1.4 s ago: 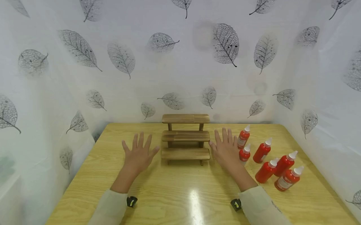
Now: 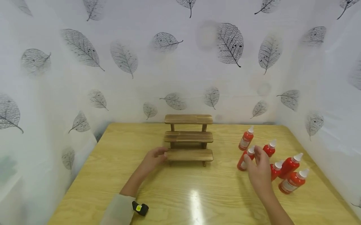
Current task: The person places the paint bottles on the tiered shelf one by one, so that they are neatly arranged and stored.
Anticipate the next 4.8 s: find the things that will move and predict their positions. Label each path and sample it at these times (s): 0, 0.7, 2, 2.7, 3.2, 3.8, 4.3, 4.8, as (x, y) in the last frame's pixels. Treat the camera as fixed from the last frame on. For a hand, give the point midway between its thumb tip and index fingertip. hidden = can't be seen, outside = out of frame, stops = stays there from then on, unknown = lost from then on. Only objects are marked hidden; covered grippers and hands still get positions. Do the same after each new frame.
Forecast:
red paint bottle with white cap: (245, 160) (243, 160) (201, 119) (183, 109) stops
right hand: (251, 149) (247, 151) (203, 109) (182, 98) (185, 100) (237, 132) (280, 160) (279, 168)

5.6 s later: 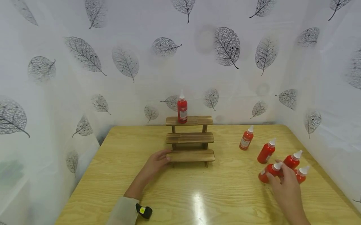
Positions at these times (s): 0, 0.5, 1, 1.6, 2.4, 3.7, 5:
red paint bottle with white cap: (269, 173) (264, 170) (248, 145) (214, 118) (201, 109) stops
right hand: (273, 167) (269, 161) (254, 136) (217, 109) (201, 101) (279, 134) (299, 172)

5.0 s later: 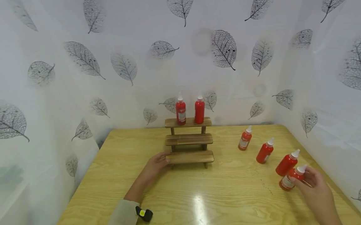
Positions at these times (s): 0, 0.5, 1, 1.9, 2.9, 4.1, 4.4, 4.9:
red paint bottle with white cap: (292, 179) (282, 171) (254, 152) (199, 132) (182, 130) stops
right hand: (297, 171) (286, 164) (258, 146) (201, 125) (180, 122) (231, 126) (245, 130) (248, 132)

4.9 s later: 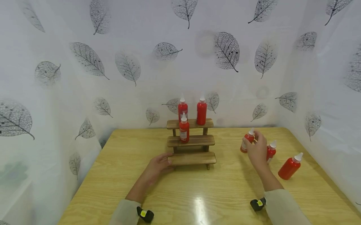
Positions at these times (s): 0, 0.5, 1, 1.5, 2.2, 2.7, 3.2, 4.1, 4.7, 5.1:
red paint bottle with white cap: (247, 142) (247, 141) (239, 138) (228, 131) (209, 128) (203, 128) stops
right hand: (250, 134) (250, 135) (242, 130) (229, 123) (210, 119) (203, 120) (204, 122) (265, 137) (272, 146) (272, 149)

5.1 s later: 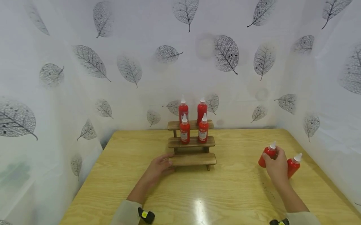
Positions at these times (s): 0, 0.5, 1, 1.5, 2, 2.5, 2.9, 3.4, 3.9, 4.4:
red paint bottle with white cap: (267, 156) (262, 154) (242, 148) (222, 147) (204, 147) (187, 150) (184, 151) stops
right hand: (271, 150) (266, 145) (245, 141) (223, 139) (202, 140) (186, 143) (183, 145) (187, 145) (226, 143) (282, 151)

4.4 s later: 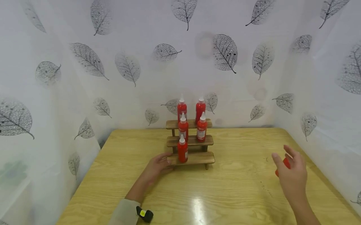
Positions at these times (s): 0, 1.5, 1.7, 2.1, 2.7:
red paint bottle with white cap: (284, 166) (267, 157) (253, 151) (229, 144) (204, 149)
right hand: (280, 150) (274, 149) (261, 143) (231, 137) (204, 141)

